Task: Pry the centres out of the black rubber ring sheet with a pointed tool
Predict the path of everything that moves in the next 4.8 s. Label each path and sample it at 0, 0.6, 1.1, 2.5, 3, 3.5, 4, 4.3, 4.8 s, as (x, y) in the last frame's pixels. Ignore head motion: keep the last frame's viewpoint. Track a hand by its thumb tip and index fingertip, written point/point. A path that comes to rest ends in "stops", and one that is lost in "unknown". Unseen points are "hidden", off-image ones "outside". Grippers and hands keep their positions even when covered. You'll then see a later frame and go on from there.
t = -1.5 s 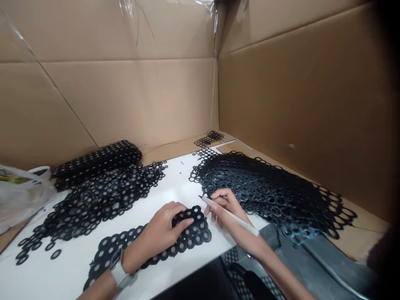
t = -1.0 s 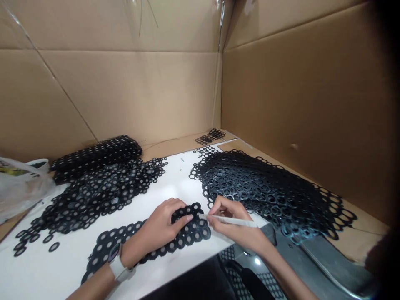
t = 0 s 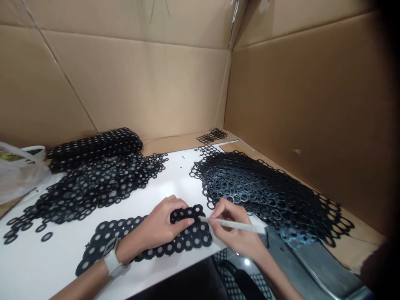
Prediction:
black rubber ring sheet: (147, 238) (145, 238) (143, 238) (142, 238) (141, 238) (150, 235) (150, 239) (147, 239) (155, 236)
white pen-shaped pointed tool: (232, 224) (229, 215) (235, 205) (225, 214) (248, 209) (223, 222) (228, 214) (191, 229) (124, 233)
left hand: (193, 218)/(188, 218) (199, 216)/(192, 218) (197, 211)/(194, 217) (194, 211)/(189, 217) (196, 211)/(191, 216) (183, 208)/(184, 198) (80, 241)/(94, 220) (94, 258)/(93, 257) (94, 248)/(89, 267)
right hand: (210, 217)/(216, 222) (210, 210)/(214, 210) (220, 203)/(216, 203) (210, 213)/(206, 211) (236, 198)/(221, 203) (205, 222)/(220, 232) (210, 211)/(215, 221) (181, 214)/(163, 209) (118, 238)/(107, 255)

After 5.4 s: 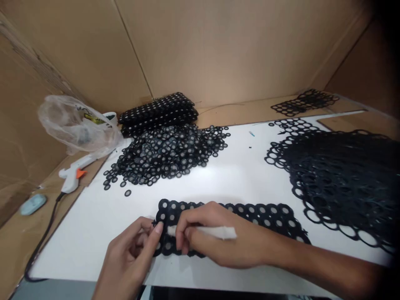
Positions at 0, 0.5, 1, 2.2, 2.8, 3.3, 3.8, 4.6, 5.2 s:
black rubber ring sheet: (228, 227) (223, 229) (224, 230) (219, 231) (214, 231) hidden hidden (210, 227) (202, 224)
white pen-shaped pointed tool: (201, 232) (200, 238) (218, 231) (222, 229) (217, 232) (220, 233) (211, 241) (228, 255) (231, 255)
left hand: (164, 227)/(156, 238) (156, 223)/(149, 237) (155, 222)/(150, 238) (146, 228)/(143, 235) (143, 225)/(142, 237) unknown
right hand: (190, 232)/(179, 254) (187, 240)/(175, 260) (199, 233)/(198, 251) (203, 230)/(199, 246) (199, 233)/(190, 253) (204, 234)/(193, 250) (198, 240)/(184, 256) (207, 234)/(208, 257) (221, 252)/(217, 251)

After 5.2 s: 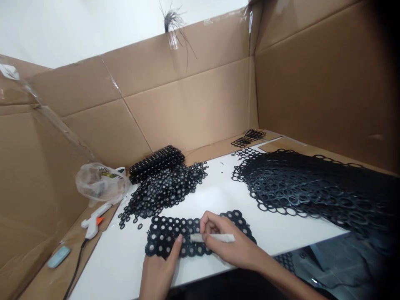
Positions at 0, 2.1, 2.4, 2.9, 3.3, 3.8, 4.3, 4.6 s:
black rubber ring sheet: (199, 236) (186, 237) (186, 238) (187, 236) (185, 235) (182, 234) stops
white pen-shaped pointed tool: (212, 238) (217, 240) (217, 243) (222, 238) (220, 239) (217, 241) (222, 237) (223, 239)
left hand: (178, 235)/(169, 227) (171, 246)/(172, 237) (188, 244)/(183, 239) (186, 240)/(182, 233) (188, 238)/(182, 241) (183, 239)/(176, 232) (184, 237)/(179, 232) (183, 236)/(176, 228)
right hand: (206, 238)/(203, 236) (203, 233)/(203, 235) (203, 236)/(203, 239) (213, 230)/(212, 231) (212, 233)/(206, 236) (208, 234)/(206, 239) (211, 230)/(207, 234) (211, 230)/(208, 236)

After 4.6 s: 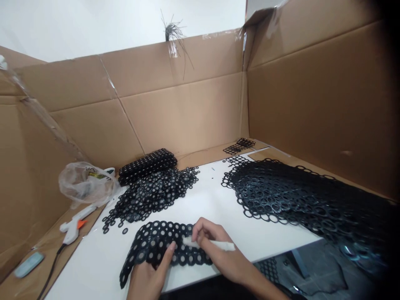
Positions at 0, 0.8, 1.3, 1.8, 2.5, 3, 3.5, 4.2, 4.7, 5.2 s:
black rubber ring sheet: (166, 240) (161, 240) (162, 240) (161, 243) (156, 243) (155, 244) (154, 243) stops
white pen-shaped pointed tool: (208, 244) (211, 241) (209, 242) (209, 244) (206, 249) (210, 246) (206, 254) (210, 245) stops
left hand: (169, 241)/(163, 233) (166, 247)/(164, 241) (171, 244)/(170, 238) (176, 248)/(170, 242) (167, 263)/(170, 247) (164, 258)/(169, 246) (166, 251)/(168, 246) (174, 244)/(170, 237) (177, 243)/(174, 239) (174, 244)/(169, 237)
right hand: (196, 234)/(193, 241) (202, 235)/(199, 241) (201, 234)/(198, 241) (200, 236)/(195, 244) (196, 240)/(191, 252) (199, 236)/(197, 248) (193, 246)/(188, 258) (201, 237)/(198, 248) (201, 238)/(197, 247) (200, 240)/(195, 250)

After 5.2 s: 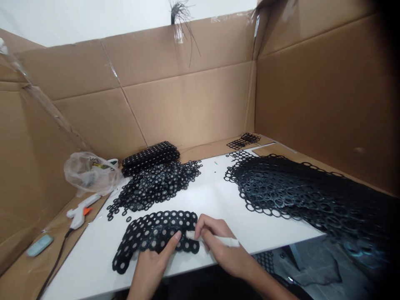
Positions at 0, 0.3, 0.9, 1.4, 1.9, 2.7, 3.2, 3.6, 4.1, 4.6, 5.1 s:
black rubber ring sheet: (154, 231) (153, 230) (149, 232) (150, 231) (150, 234) (149, 233) (148, 231) (143, 232) (145, 235) stops
white pen-shaped pointed tool: (212, 238) (204, 252) (212, 239) (211, 239) (213, 239) (213, 238) (211, 238) (213, 233) (213, 238) stops
right hand: (202, 230)/(197, 240) (194, 244)/(186, 253) (205, 229)/(200, 240) (203, 228)/(198, 241) (205, 230)/(201, 240) (207, 229)/(202, 240) (206, 231)/(203, 245) (207, 227)/(205, 240) (205, 228)/(203, 244) (202, 230)/(200, 248) (203, 230)/(202, 248)

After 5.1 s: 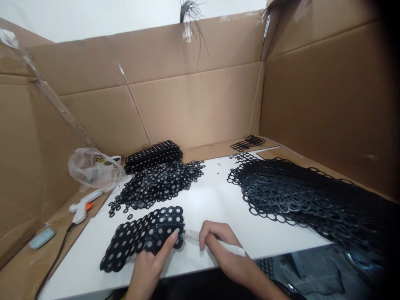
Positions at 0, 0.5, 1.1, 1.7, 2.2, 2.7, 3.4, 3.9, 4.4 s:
black rubber ring sheet: (143, 233) (142, 235) (141, 236) (164, 251) (180, 229) (197, 233) (200, 233) (198, 232) (197, 232)
white pen-shaped pointed tool: (214, 243) (212, 247) (213, 241) (222, 226) (245, 205) (257, 208) (181, 238) (175, 250) (182, 244)
left hand: (174, 236)/(172, 228) (173, 237)/(169, 229) (171, 232)/(170, 227) (203, 252)/(194, 290) (153, 245)/(144, 247) (150, 240)/(143, 233) (154, 244)/(150, 253) (148, 244)/(148, 248) (146, 242)/(145, 246)
right hand: (206, 232)/(204, 251) (202, 240)/(196, 256) (204, 229)/(192, 239) (200, 231)/(203, 231) (226, 211)/(233, 215) (238, 208)/(236, 210) (174, 235)/(167, 237) (170, 250)/(168, 245) (175, 239)/(175, 234)

